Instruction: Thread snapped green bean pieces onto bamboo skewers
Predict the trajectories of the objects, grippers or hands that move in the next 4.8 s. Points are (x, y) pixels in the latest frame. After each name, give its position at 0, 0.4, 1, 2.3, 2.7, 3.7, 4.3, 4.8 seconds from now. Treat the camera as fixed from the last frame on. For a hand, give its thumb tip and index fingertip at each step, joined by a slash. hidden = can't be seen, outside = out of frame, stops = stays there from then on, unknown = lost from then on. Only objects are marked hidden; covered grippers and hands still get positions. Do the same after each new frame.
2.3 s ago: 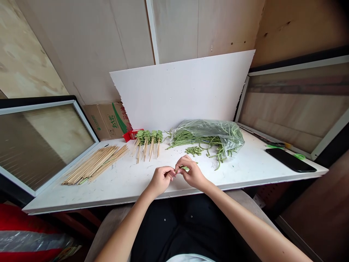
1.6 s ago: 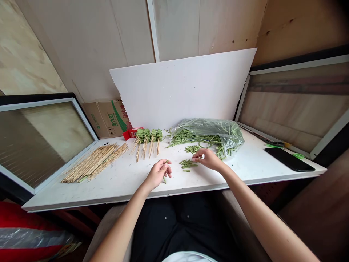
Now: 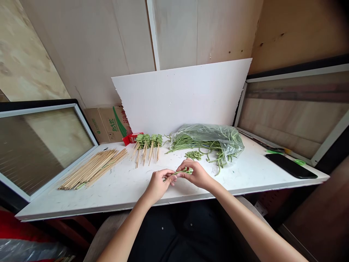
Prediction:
green bean piece: (168, 176) (167, 175) (167, 178) (173, 174) (173, 174) (172, 176) (172, 175) (176, 169)
left hand: (177, 176)/(177, 176) (176, 176)/(176, 178) (169, 166)/(170, 173) (172, 174)/(174, 175) (172, 175)/(175, 181) (171, 169)/(171, 172) (152, 164)/(154, 166) unknown
right hand: (177, 174)/(178, 173) (176, 175)/(176, 174) (180, 167)/(181, 169) (176, 172)/(175, 173) (177, 173)/(176, 178) (178, 171)/(178, 169) (173, 177)/(175, 177) (176, 172)/(179, 172)

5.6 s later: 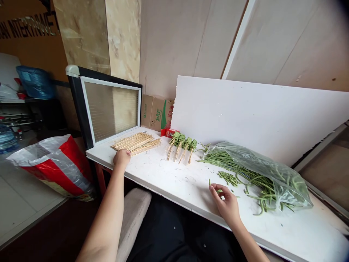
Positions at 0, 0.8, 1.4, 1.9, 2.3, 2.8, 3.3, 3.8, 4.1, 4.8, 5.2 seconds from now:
green bean piece: (210, 183) (228, 183) (239, 179) (234, 179) (229, 180) (218, 184) (233, 179) (221, 179) (220, 178) stops
bamboo skewer: hidden hidden hidden hidden (132, 146) (170, 146) (207, 174) (207, 180) (158, 143) hidden hidden
left hand: (130, 156)/(130, 155) (129, 154)/(127, 154) (128, 155)/(127, 154) (125, 153)/(124, 152) (125, 150)/(125, 150) (165, 146)/(166, 147) (194, 171)/(193, 172) (200, 181)/(201, 183) (156, 149)/(157, 148) (130, 154)/(130, 154) (132, 151)/(132, 153)
right hand: (211, 187)/(211, 188) (227, 183)/(226, 184) (238, 181)/(237, 181) (234, 181)/(233, 181) (229, 181)/(228, 182) (219, 186)/(214, 183) (235, 181)/(229, 177) (224, 183)/(219, 179) (219, 181)/(217, 180) (218, 183)/(216, 182) (218, 183)/(217, 183)

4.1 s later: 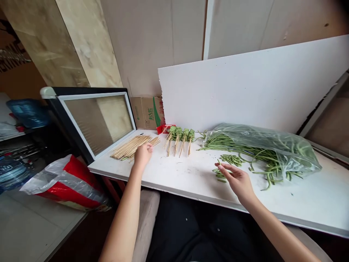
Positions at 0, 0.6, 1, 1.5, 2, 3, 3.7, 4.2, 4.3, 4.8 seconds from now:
green bean piece: (219, 163) (218, 165) (218, 165) (219, 165) (218, 165) (218, 166) (218, 166) (218, 166) (219, 166) (233, 166)
bamboo skewer: hidden hidden hidden hidden hidden hidden (145, 145) (147, 147) (149, 147) (185, 157)
left hand: (152, 150)/(153, 148) (130, 159)/(130, 160) (131, 157)/(131, 159) (134, 156)/(135, 157) (136, 154)/(134, 157) (134, 155)/(134, 154) (138, 155)/(137, 156) (141, 156)/(140, 157) (143, 154)/(141, 155) (174, 160)/(174, 160)
right hand: (219, 167)/(217, 165) (218, 169)/(218, 168) (218, 168)/(219, 168) (218, 168)/(219, 169) (218, 169)/(219, 169) (218, 168)/(218, 170) (219, 169)/(218, 170) (219, 169)/(218, 170) (220, 169)/(218, 169) (235, 167)/(230, 168)

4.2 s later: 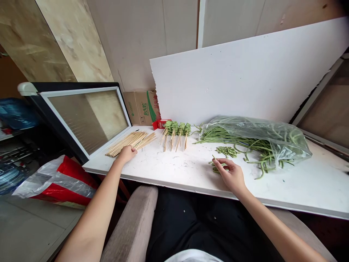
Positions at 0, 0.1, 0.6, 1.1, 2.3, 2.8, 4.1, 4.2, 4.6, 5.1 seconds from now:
green bean piece: (214, 158) (215, 158) (228, 157) (241, 160) (232, 161) (232, 162) (235, 161) (235, 161) (234, 162) (238, 161)
bamboo skewer: (143, 143) (144, 143) (181, 151) (207, 161) (204, 166) stops
left hand: (137, 153)/(136, 153) (139, 151)/(137, 152) (170, 154)/(170, 155) (188, 167)/(189, 171) (190, 170)/(189, 175) (190, 171)/(190, 175) (189, 171)/(189, 173) (190, 172)/(190, 175) (189, 172)/(189, 177) (189, 172)/(188, 172)
right hand: (215, 161)/(214, 162) (215, 161)/(214, 161) (230, 158)/(225, 159) (242, 163)/(238, 161) (237, 164)/(230, 163) (235, 164)/(230, 165) (238, 163)/(234, 165) (238, 163)/(234, 165) (236, 164)/(234, 166) (241, 162)/(236, 164)

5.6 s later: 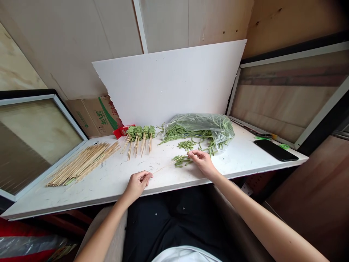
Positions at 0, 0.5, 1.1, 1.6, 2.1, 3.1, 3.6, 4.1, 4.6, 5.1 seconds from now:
green bean piece: (188, 153) (189, 152) (190, 152) (190, 152) (189, 153) (188, 153) (189, 153) (189, 152) (186, 154) (181, 157)
right hand: (190, 154)/(189, 156) (190, 152)/(189, 155) (190, 152)/(189, 154) (192, 152)/(190, 155) (190, 154)/(189, 156) (190, 154)/(189, 157) (190, 153)/(190, 156) (190, 152)/(189, 155) (187, 155)/(187, 157) (182, 158)/(183, 161)

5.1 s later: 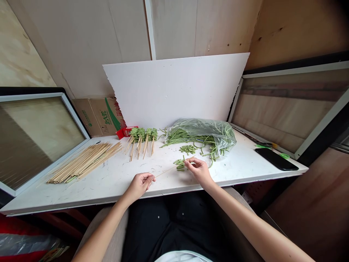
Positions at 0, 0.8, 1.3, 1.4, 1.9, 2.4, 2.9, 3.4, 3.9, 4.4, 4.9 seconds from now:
green bean piece: (184, 160) (177, 165) (174, 161) (174, 162) (174, 162) (173, 161) (173, 162) (174, 163) stops
green bean piece: hidden hidden (190, 169) (190, 169) (190, 168) (194, 159) stops
right hand: (185, 161)/(185, 165) (178, 165)/(178, 168) (191, 168)/(191, 167) (191, 168)/(191, 168) (192, 166)/(189, 168) (192, 156)/(192, 153) (195, 155)/(193, 155) (194, 155)/(193, 158) (194, 156)/(192, 156) stops

